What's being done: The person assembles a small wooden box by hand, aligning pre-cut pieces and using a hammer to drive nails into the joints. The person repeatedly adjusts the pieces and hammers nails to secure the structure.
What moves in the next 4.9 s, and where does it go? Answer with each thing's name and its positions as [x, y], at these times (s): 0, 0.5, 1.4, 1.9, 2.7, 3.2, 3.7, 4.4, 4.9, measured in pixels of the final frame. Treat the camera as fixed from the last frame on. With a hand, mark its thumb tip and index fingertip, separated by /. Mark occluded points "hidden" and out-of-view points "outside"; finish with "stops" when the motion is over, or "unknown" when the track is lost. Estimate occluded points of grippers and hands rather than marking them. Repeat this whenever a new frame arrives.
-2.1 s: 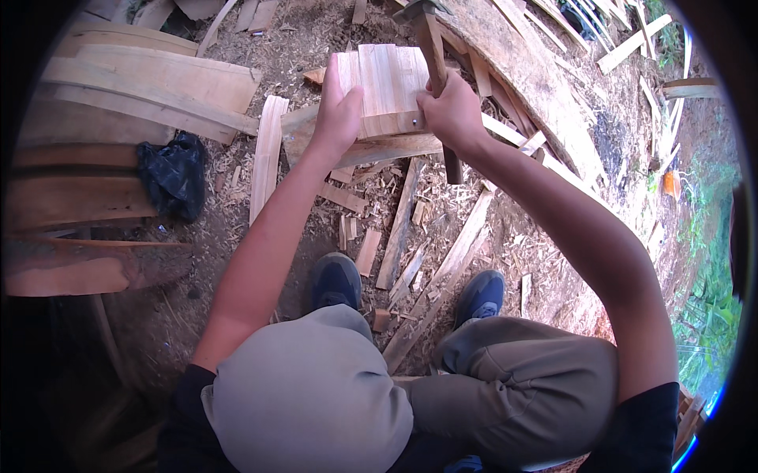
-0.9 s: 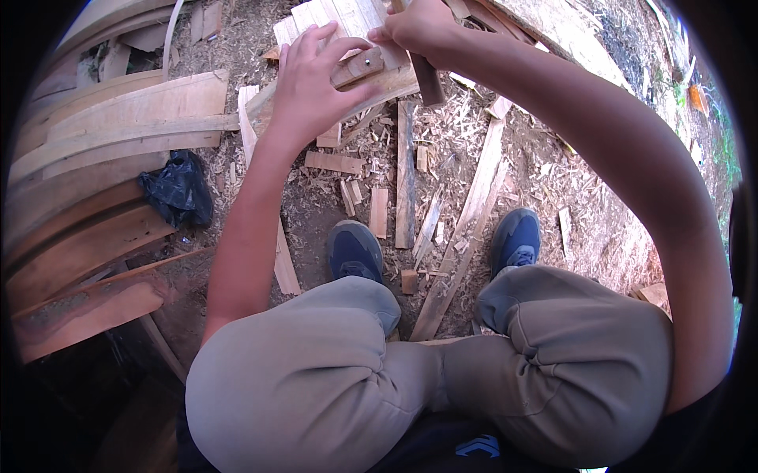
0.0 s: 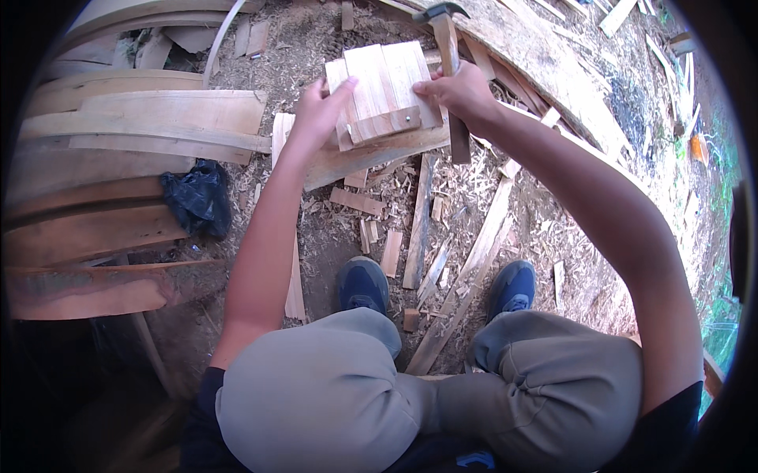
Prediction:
claw hammer with wooden handle: [451, 69] [460, 56] [500, 26] [585, 43] [589, 40] [536, 21] [497, 87] [511, 78] [528, 102]
small wooden box frame: [383, 95] [375, 96] [400, 112] [424, 132] [419, 131] [401, 87] [392, 104] [435, 78] [458, 103]
narrow wooden slat: [338, 80] [327, 100] [321, 101] stops
wide wooden slat: [371, 83] [364, 97] [377, 121] [405, 146] [402, 144] [383, 94] [373, 90] [420, 65] [448, 93]
thin pale wooden slat: [417, 73] [427, 81] [446, 88] [464, 95] [462, 90] [482, 68] [429, 82] [468, 64] [490, 90]
left hand: [355, 77]/[344, 82] [369, 106]/[321, 71] [387, 155]/[356, 144] [402, 210]/[394, 216] [397, 208]/[385, 217] [377, 116]/[316, 55] [366, 92]/[355, 86] [299, 72]/[323, 55] [286, 161]/[289, 163]
right hand: [417, 88]/[429, 87] [426, 99]/[421, 70] [457, 101]/[464, 57] [506, 137]/[549, 103] [510, 138]/[554, 105] [483, 95]/[496, 63] [455, 87]/[464, 89] [482, 70]/[475, 76] [502, 99]/[497, 103]

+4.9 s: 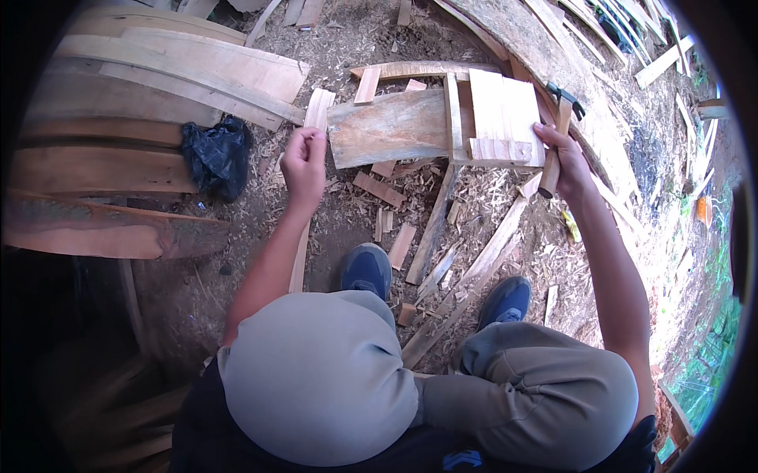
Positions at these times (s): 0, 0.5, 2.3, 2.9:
claw hammer with wooden handle: [559, 132] [541, 126] [495, 132] [490, 131]
small wooden box frame: [495, 118] [469, 119] [437, 112] [437, 107]
narrow wooden slat: [367, 85] [365, 86] [360, 100] [360, 100]
wide wooden slat: [488, 106] [458, 109] [426, 89] [423, 82]
thin pale wooden slat: [527, 114] [502, 112] hidden hidden
left hand: [322, 135]/[323, 137] [360, 79]/[353, 92] [426, 152]/[431, 122] [448, 149]/[448, 118]
right hand: [537, 124]/[530, 127] [511, 124]/[520, 123] [470, 110]/[472, 90] [465, 104]/[473, 91]

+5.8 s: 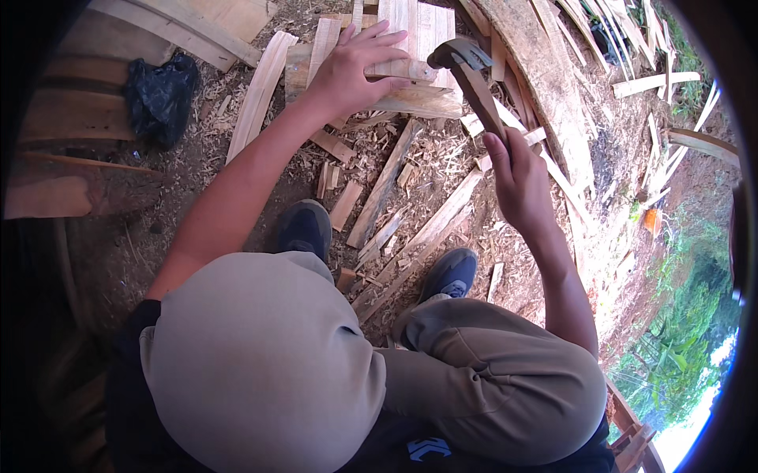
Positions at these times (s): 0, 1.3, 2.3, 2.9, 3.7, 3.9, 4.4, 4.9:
claw hammer with wooden handle: [483, 104] [480, 108] [481, 84] [545, 40] [499, 105] [506, 156] [483, 201] [493, 225]
small wooden box frame: [405, 47] [408, 39] [400, 37] [401, 37] [406, 36] [404, 34] [424, 35] hidden
wide wooden slat: [397, 24] [399, 25] [394, 22] [395, 21] [396, 22] [395, 19] [413, 21] hidden
thin pale wooden slat: [445, 28] [448, 32] [499, 126] [518, 180] stops
left hand: [404, 84]/[406, 58] [403, 84]/[409, 56] [382, 70]/[369, 53] [384, 71]/[374, 52] [385, 77]/[377, 49] [385, 80]/[385, 40] [393, 63]/[395, 28] unknown
right hand: [491, 135]/[497, 147] [482, 141]/[495, 152] [488, 121]/[497, 138] [530, 90]/[525, 110] [499, 134]/[501, 149] [500, 175]/[503, 184] [494, 205]/[515, 192] unknown

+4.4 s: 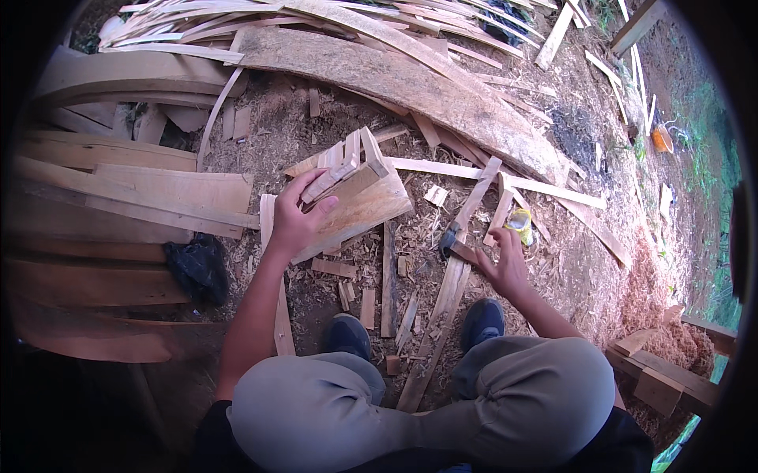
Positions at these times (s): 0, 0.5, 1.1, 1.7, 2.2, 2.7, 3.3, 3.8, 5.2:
small wooden box frame: [345, 166] [303, 99] [357, 84] [350, 117] [338, 105] [354, 77] [361, 75] [363, 82] [377, 98]
wide wooden slat: [332, 160] [286, 113] [344, 97] [335, 127] [327, 114] [337, 82] [344, 80] [346, 86] hidden
left hand: [335, 200]/[325, 171] [170, 147]/[233, 100] [305, 61]/[292, 65] [296, 76]/[277, 69] [278, 67]/[222, 60] [329, 86]/[303, 82] [330, 88]/[309, 79] [321, 84]/[312, 80] [281, 68]/[327, 90]
right hand: [480, 252]/[493, 232] [391, 65]/outside [429, 59]/[427, 62] [395, 119]/[395, 121] [381, 113]/[380, 112] [391, 93]/[389, 95] [399, 88]/[399, 90] [405, 87]/[401, 84] [425, 108]/[416, 121]

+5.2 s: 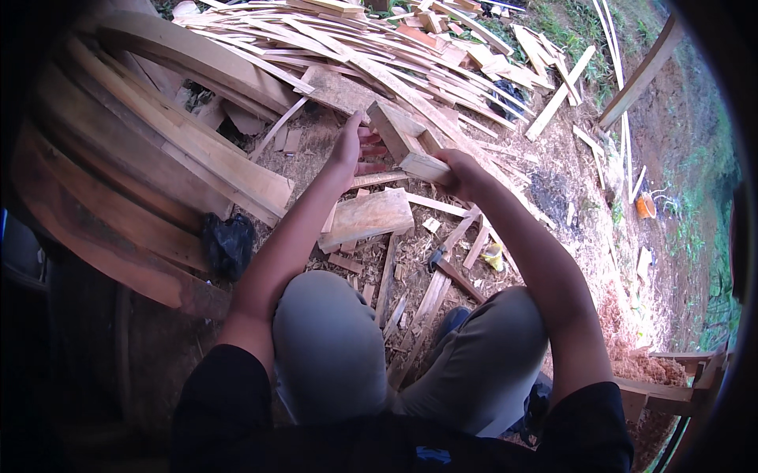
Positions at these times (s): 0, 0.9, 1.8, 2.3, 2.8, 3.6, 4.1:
small wooden box frame: [406, 143] [379, 210] [375, 210] stops
left hand: [360, 112]/[378, 132] [360, 190]/[346, 178] [356, 207]/[348, 208] [353, 208]/[348, 208] stops
right hand: [433, 154]/[426, 162] [381, 190]/[375, 181] [392, 199]/[404, 202] [392, 202]/[402, 205] [392, 203]/[406, 205] [388, 194]/[397, 198] [389, 197]/[395, 203]

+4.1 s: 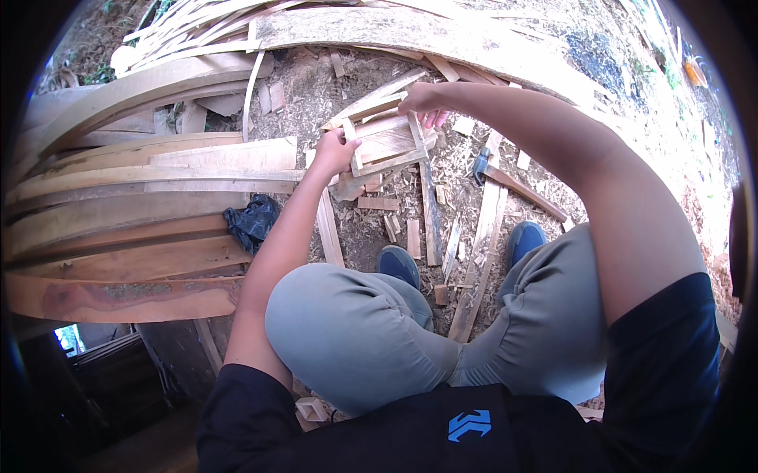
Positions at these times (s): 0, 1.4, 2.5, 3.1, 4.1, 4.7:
small wooden box frame: [384, 136] [327, 104] [315, 131] [322, 125] [321, 109] [313, 99]
wide wooden slat: [386, 144] [332, 106] [319, 131] [334, 134] [449, 236] [449, 236]
left hand: [359, 142]/[354, 141] [331, 113]/[342, 108] [326, 112]/[349, 104] [327, 112]/[347, 106] [336, 110]/[335, 115] [332, 103]/[338, 106]
right hand: [398, 112]/[411, 115] [357, 105]/[350, 78] [345, 122]/[354, 115] [349, 125]/[355, 118] [352, 122]/[355, 116] [352, 113]/[353, 108]

